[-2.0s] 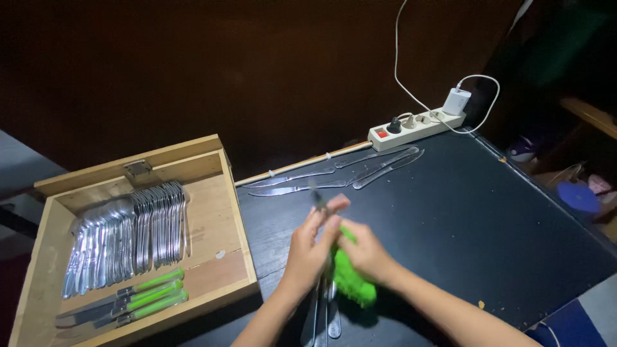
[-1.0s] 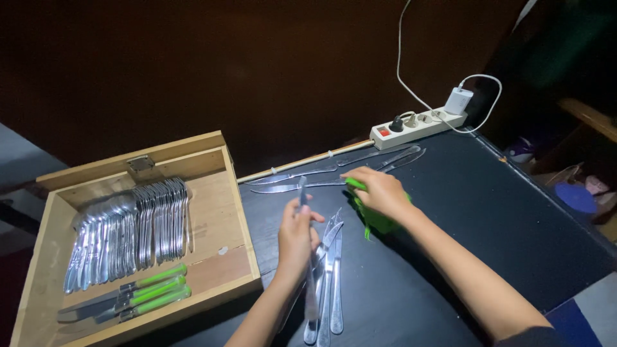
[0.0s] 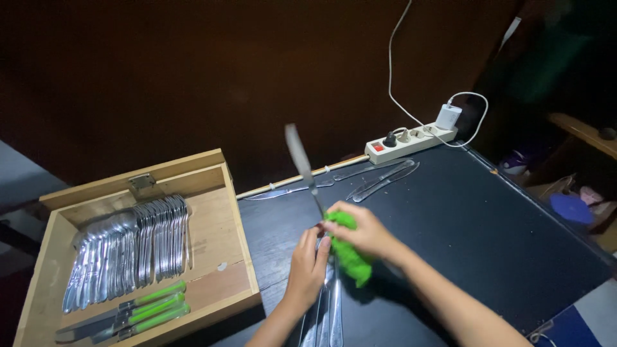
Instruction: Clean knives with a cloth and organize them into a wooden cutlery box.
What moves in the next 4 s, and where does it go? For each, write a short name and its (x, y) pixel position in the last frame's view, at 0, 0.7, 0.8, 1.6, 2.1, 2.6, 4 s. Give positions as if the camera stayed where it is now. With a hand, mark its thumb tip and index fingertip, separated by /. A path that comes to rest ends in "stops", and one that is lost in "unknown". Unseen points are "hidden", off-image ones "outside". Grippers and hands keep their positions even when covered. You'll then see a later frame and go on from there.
green cloth: (350, 253) (363, 224) (364, 218) (388, 209) (422, 190) (344, 244) (423, 212)
steel table knife: (314, 191) (370, 210) (368, 210) (367, 234) (376, 232) (351, 207) (313, 266)
left hand: (328, 240)/(329, 230) (345, 253)/(353, 262) (345, 254)/(349, 259) (355, 258)/(352, 279) (354, 265)/(348, 285) (339, 254)/(346, 256) (314, 229)/(315, 218)
right hand: (326, 229)/(324, 223) (375, 182)/(364, 190) (378, 182)/(365, 190) (403, 169)/(389, 178) (454, 156)/(437, 161) (341, 214)/(333, 208) (388, 204)/(379, 192)

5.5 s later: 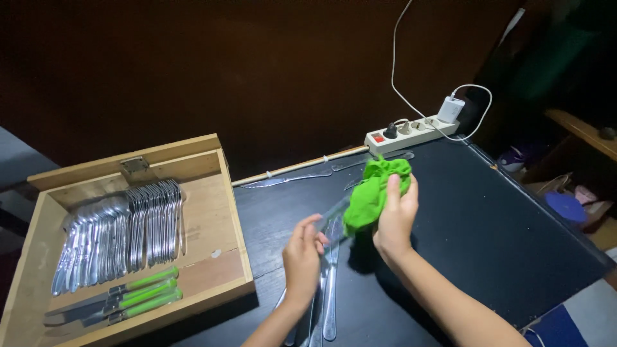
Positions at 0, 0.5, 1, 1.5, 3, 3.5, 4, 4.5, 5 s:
green cloth: (372, 196) (343, 223) (344, 223) (325, 235) (356, 220) (337, 237) (341, 269) (343, 266) (397, 207)
steel table knife: (355, 200) (375, 215) (320, 211) (312, 205) (361, 211) (333, 225) (307, 215) (304, 222) (309, 251)
left hand: (313, 229)/(321, 216) (351, 258)/(352, 255) (324, 235)/(332, 238) (321, 240)/(317, 216) (345, 254)/(352, 259) (345, 250)/(329, 238) (310, 213)/(317, 198) (290, 206)/(305, 205) (301, 207)/(305, 200)
right hand: (394, 179)/(394, 167) (366, 190)/(352, 201) (397, 173)/(361, 183) (313, 243)/(316, 223) (361, 188)/(351, 185) (341, 204)/(327, 193) (319, 232)/(317, 251) (321, 245)/(314, 244) (399, 187)/(386, 166)

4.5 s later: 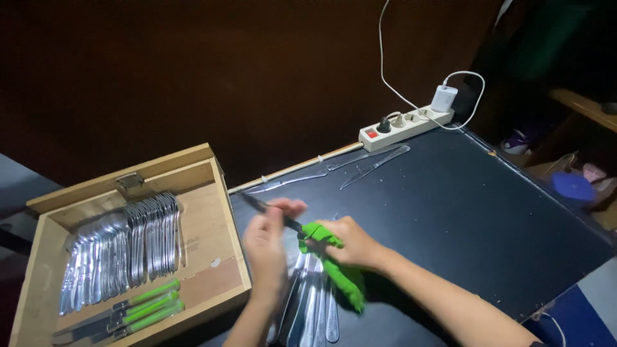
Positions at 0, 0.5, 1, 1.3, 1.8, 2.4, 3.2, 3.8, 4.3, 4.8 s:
green cloth: (336, 265) (391, 200) (395, 198) (381, 193) (334, 211) (349, 219) (364, 205) (404, 177) (352, 227) (360, 270)
steel table knife: (292, 224) (299, 253) (316, 265) hidden hidden hidden hidden hidden hidden hidden
steel table knife: (376, 167) (374, 168) (380, 174) (367, 167) (320, 192) (345, 200) (348, 211) (328, 206) (362, 195) (308, 235)
left hand: (276, 209)/(292, 206) (290, 208)/(295, 201) (327, 241)/(320, 229) (328, 233)/(318, 214) (331, 236)/(333, 220) (332, 237)/(343, 239) (338, 242)/(343, 260) (320, 233)/(329, 246) (320, 240)/(326, 216) (294, 209)/(308, 232)
right hand: (313, 245)/(307, 244) (391, 180)/(377, 160) (388, 184)/(371, 169) (385, 183)/(360, 161) (323, 225)/(335, 188) (342, 206)/(327, 201) (362, 188)/(351, 187) (395, 160)/(388, 158) (347, 197)/(340, 198) (316, 249)/(324, 275)

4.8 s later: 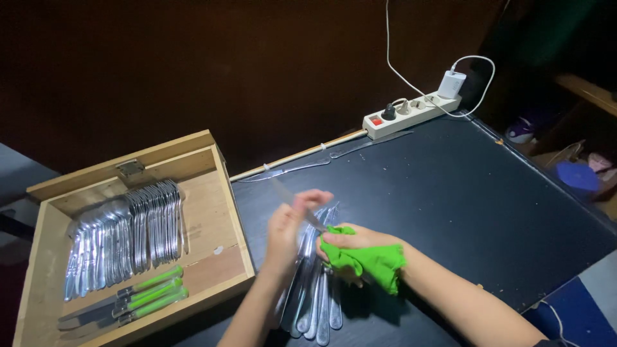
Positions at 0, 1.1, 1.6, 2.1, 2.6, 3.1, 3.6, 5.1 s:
green cloth: (364, 259) (373, 179) (384, 173) (374, 182) (337, 189) (339, 206) (348, 202) (343, 267)
steel table knife: (315, 223) (300, 245) (312, 250) hidden hidden hidden hidden hidden
steel table knife: (370, 144) (367, 146) (373, 163) (355, 191) (348, 188) (351, 188) (358, 184) (306, 222)
left hand: (299, 198)/(313, 221) (298, 203)/(301, 189) (321, 227)/(314, 216) (330, 219)/(314, 195) (327, 220)/(332, 225) (328, 226)/(331, 233) (334, 226)/(341, 234) (307, 206)/(324, 209)
right hand: (320, 238)/(328, 263) (364, 162)/(357, 151) (368, 174)/(361, 157) (344, 198)/(343, 192) (348, 180)/(347, 166) (349, 182)/(337, 184) (362, 176)/(352, 178) (312, 231)/(314, 251)

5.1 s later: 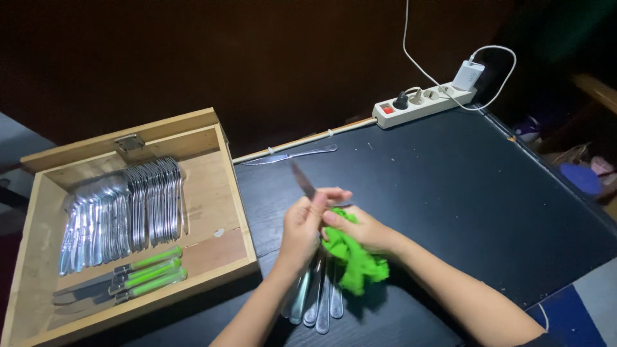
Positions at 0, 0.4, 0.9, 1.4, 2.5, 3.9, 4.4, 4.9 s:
green cloth: (354, 255) (339, 188) (332, 175) (356, 174) (355, 181) (341, 197) (337, 247) (393, 163)
steel table knife: (321, 207) (285, 212) (303, 230) hidden hidden hidden hidden hidden
steel table knife: (290, 155) (290, 155) (296, 166) (341, 131) (351, 174) (353, 159) (311, 200) (216, 175)
left hand: (322, 191)/(338, 195) (266, 178)/(274, 172) (307, 204)/(301, 201) (313, 211)/(302, 199) (331, 214)/(333, 227) (314, 187)/(320, 178) (297, 174)/(319, 176) (164, 161)/(178, 146)
right hand: (324, 217)/(325, 237) (328, 170)/(330, 165) (322, 165)/(317, 152) (347, 158)/(347, 141) (355, 166)/(345, 161) (346, 170)/(342, 174) (317, 215)/(316, 225) (400, 156)/(396, 141)

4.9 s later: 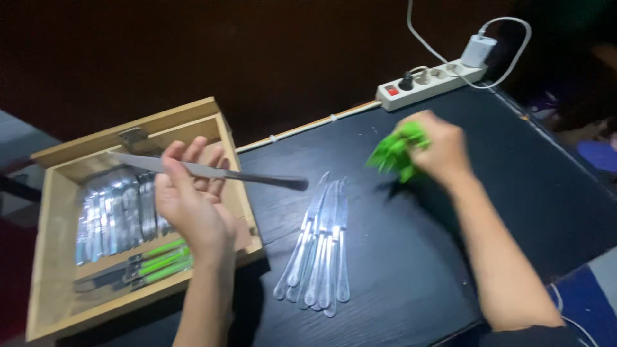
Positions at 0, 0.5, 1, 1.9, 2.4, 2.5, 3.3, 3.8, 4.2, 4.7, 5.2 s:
green cloth: (397, 151) (479, 133) (472, 139) stops
steel table knife: (212, 173) (207, 184) (232, 180) (237, 188) (214, 195) stops
steel table knife: hidden hidden hidden hidden (307, 186) (277, 177) (217, 194) (218, 189) (224, 192) (228, 188) (221, 191)
left hand: (158, 161)/(173, 144) (201, 152)/(200, 153) (226, 153)/(218, 153) (217, 154)/(215, 150) (208, 209)/(217, 185) (244, 210)/(238, 182) (215, 172)/(210, 172) (217, 162)/(207, 167) (218, 165)/(209, 161) (220, 172)/(214, 161) (209, 160)/(207, 147)
right hand: (405, 143)/(401, 127) (439, 116)/(455, 100) (339, 178)/(335, 175) (309, 232)/(308, 221) (320, 189)/(309, 180) (288, 194)/(270, 172) (337, 219)/(335, 209) (329, 248)/(314, 230) (323, 249)/(325, 240) (328, 245)/(327, 236) (330, 245)/(336, 239)

